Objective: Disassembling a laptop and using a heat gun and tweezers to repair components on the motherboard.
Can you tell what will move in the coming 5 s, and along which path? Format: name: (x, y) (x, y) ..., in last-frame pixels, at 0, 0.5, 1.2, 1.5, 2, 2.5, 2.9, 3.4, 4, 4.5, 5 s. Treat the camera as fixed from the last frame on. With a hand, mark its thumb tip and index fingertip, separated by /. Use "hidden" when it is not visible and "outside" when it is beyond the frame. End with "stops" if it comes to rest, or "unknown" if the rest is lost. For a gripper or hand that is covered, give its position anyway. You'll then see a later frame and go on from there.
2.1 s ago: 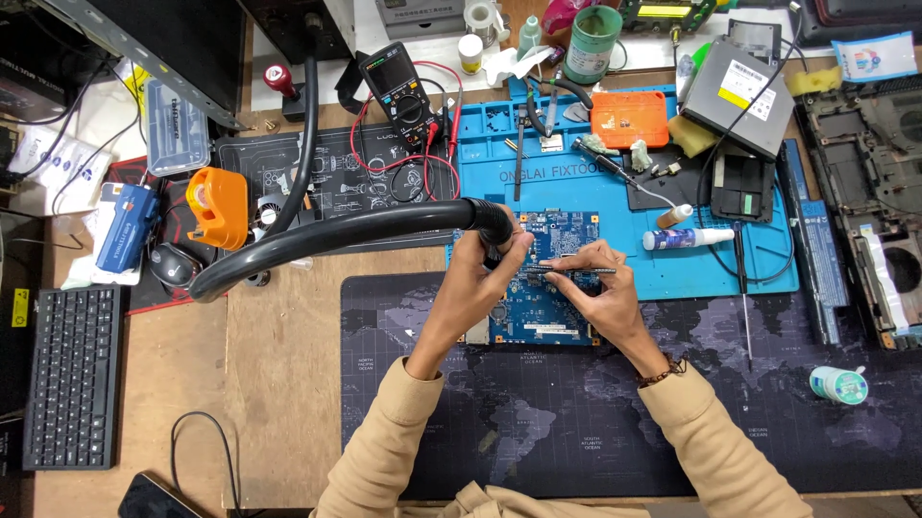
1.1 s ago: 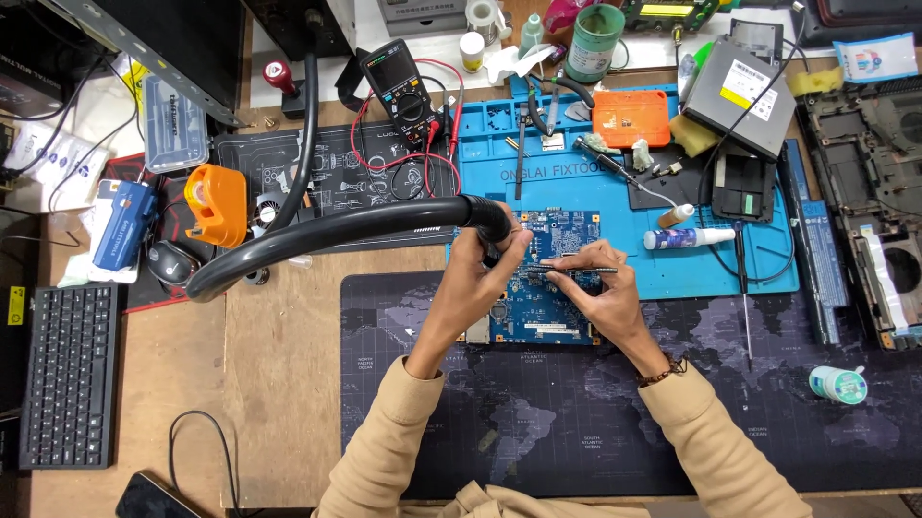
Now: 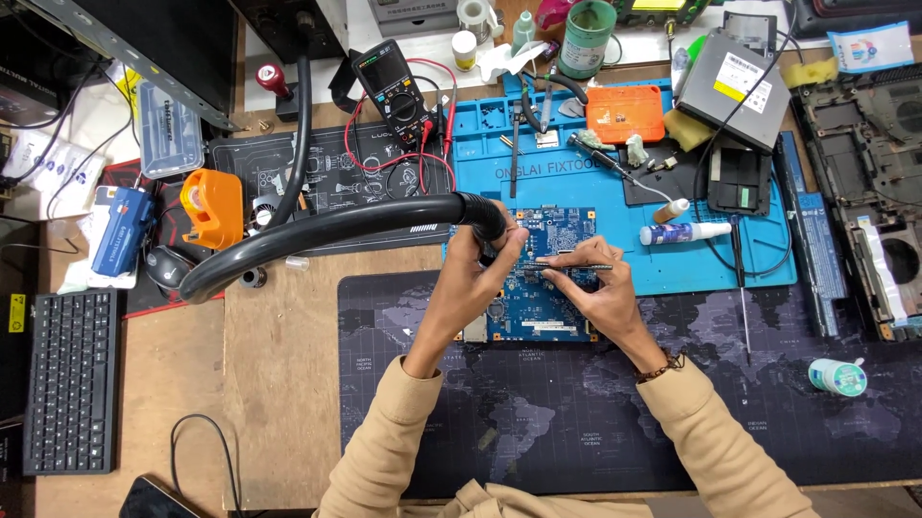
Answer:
metal tweezers: (571, 266) (585, 258) (599, 269) (610, 265) (603, 268) (603, 267) (601, 268) (602, 269) (633, 238) (630, 115) (620, 111)
left hand: (520, 234)/(517, 234) (528, 235)/(522, 238) (524, 241)/(518, 249) (531, 236)/(525, 244) (528, 235)/(523, 240) (532, 241)/(524, 249) (535, 239)/(529, 245) (522, 240)/(518, 241) (539, 236)/(534, 241) (535, 230)/(525, 228) (530, 224)/(518, 217)
right hand: (545, 270)/(549, 263) (555, 263)/(562, 256) (582, 270)/(590, 264) (590, 263)/(598, 259) (588, 267)/(595, 263) (586, 269)/(594, 264) (587, 270)/(594, 263) (585, 269)/(594, 263) (639, 219)/(613, 233) (635, 141)/(631, 96) (602, 139)/(616, 93)

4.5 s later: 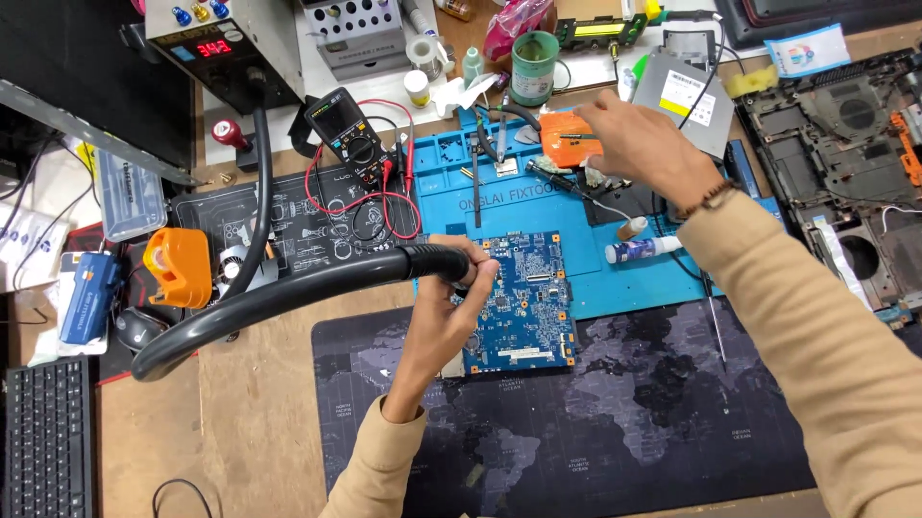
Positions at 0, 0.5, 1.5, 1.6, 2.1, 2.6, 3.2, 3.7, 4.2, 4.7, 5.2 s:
black heat gun with hose: (447, 266) (440, 264) (430, 271) (426, 275) (421, 284) (448, 268) (446, 264) (459, 268) (448, 269) (455, 269) (461, 272)
metal tweezers: (583, 137) (574, 133) (526, 158) (503, 185) (497, 197) (584, 203) (570, 267) (552, 283) (540, 292) stops
flat orange plastic case: (578, 140) (577, 138) (524, 163) (506, 188) (494, 197) stops
left hand: (491, 267)/(482, 267) (486, 263)/(473, 257) (475, 261)/(462, 263) (471, 264)/(459, 268) (464, 282)/(454, 280) (492, 272)/(485, 272) (486, 269)/(480, 280) (495, 276)/(492, 282) (481, 275)/(475, 286) (490, 273)/(483, 291) (494, 276)/(485, 292)
right hand: (591, 161)/(583, 118) (559, 162)/(569, 115) (530, 202)/(525, 140) (513, 224)/(502, 164) (500, 216)/(496, 180) (551, 225)/(542, 211) (549, 279)/(552, 264) (535, 292)/(537, 280) (524, 297)/(525, 286) (522, 296)/(523, 287) (527, 295)/(531, 284)

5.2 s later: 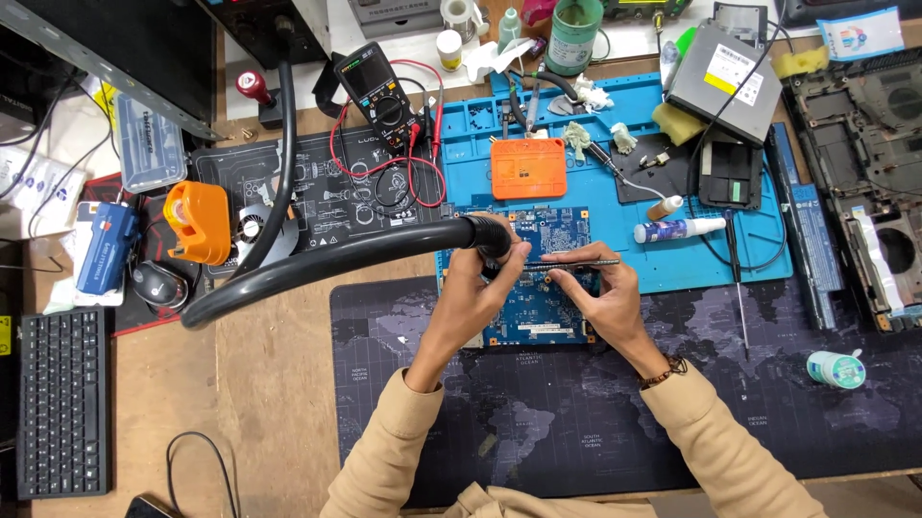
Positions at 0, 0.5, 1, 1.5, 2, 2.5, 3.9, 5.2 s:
black heat gun with hose: (491, 240) (495, 239) (496, 241) (477, 232) (478, 230) (443, 227) (422, 185) (455, 250)
metal tweezers: (572, 265) (572, 266) (572, 266) (563, 269) (561, 269) (588, 213) (564, 149) (569, 274)
left hand: (525, 247)/(516, 262) (528, 250)/(527, 251) (528, 249)/(524, 254) (515, 239)/(511, 240) (517, 237)/(510, 238) (465, 203)/(449, 199) (441, 163)/(416, 169) (504, 250)/(494, 248)
right hand: (551, 271)/(557, 259) (550, 273)/(554, 261) (551, 272)/(555, 262) (542, 271)/(546, 263) (539, 273)/(543, 265) (562, 222)/(569, 211) (551, 155)/(554, 144) (550, 280)/(548, 267)

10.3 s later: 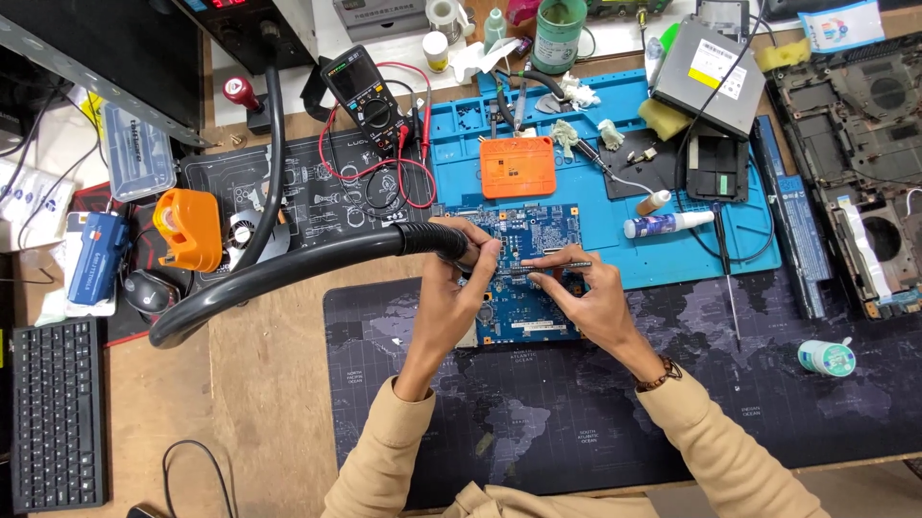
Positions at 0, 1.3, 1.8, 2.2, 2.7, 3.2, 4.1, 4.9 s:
black heat gun with hose: (447, 242) (419, 240) (407, 234) (407, 232) (407, 235) (389, 250) (335, 238) (265, 258)
metal tweezers: (549, 268) (575, 211) (550, 158) (549, 155) (598, 156) (612, 239) (589, 254) (589, 254)
left hand: (490, 243)/(481, 240) (446, 217)/(420, 220) (419, 217)/(405, 216) (421, 216)/(409, 213) (383, 235)/(392, 218) (352, 259)/(370, 232) (328, 277)/(289, 236) (243, 332)/(204, 313)
right hand: (531, 276)/(531, 265) (549, 220)/(550, 209) (538, 162)/(541, 153) (537, 159)/(540, 151) (584, 163)/(578, 148) (605, 245)/(608, 214) (345, 261)/(318, 259) (235, 326)/(241, 277)

